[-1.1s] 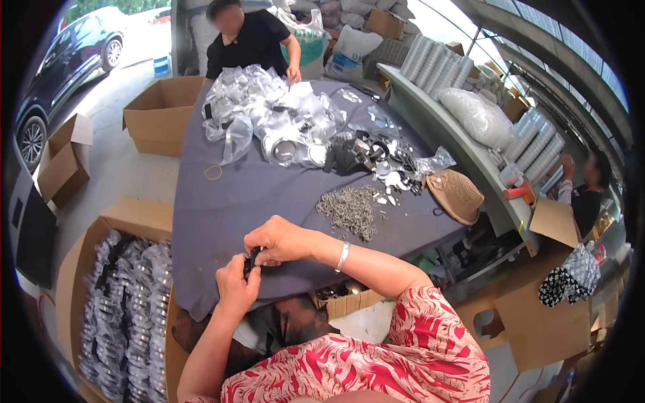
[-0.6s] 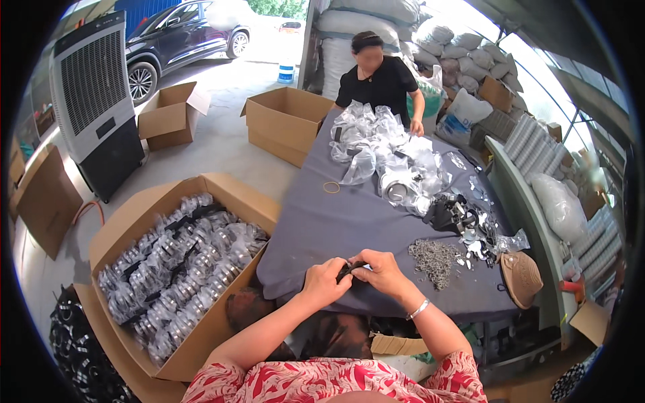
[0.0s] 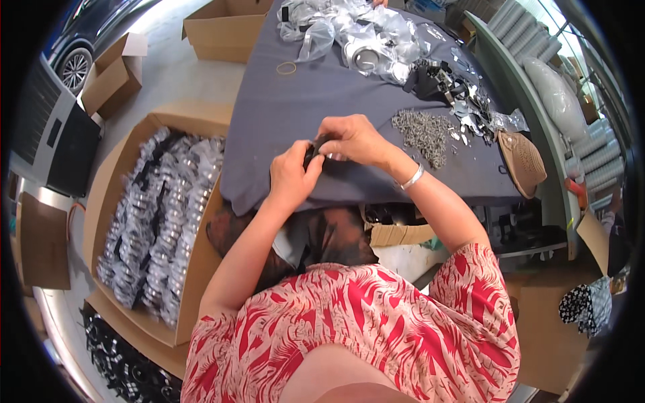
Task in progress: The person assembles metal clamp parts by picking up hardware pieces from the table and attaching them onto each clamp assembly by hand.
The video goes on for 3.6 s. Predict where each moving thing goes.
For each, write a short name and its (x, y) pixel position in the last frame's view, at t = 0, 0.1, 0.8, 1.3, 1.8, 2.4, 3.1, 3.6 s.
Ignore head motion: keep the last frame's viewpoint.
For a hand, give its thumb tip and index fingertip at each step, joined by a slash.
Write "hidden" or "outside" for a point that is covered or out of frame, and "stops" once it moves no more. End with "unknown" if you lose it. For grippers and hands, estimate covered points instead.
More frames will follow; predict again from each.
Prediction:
round metal lid clamp with black handle: (326, 152) (331, 154) (325, 153) (510, 175) (409, 143) (313, 135) (328, 140) (326, 134)
small flat black piece: (322, 139) (331, 137) (379, 163) hidden hidden hidden hidden (389, 167)
left hand: (320, 158)/(311, 148) (321, 158)/(312, 146) (309, 155)/(304, 149) (472, 182)/(486, 146) (386, 144)/(386, 133) (301, 141)/(298, 134) (322, 159)/(315, 141) (334, 171)/(333, 150)
right hand: (325, 149)/(323, 143) (338, 137)/(338, 132) (370, 163)/(375, 154) (367, 163)/(373, 151) (368, 162)/(370, 147) (364, 160)/(368, 144) (352, 156)/(364, 135) (335, 152)/(335, 137)

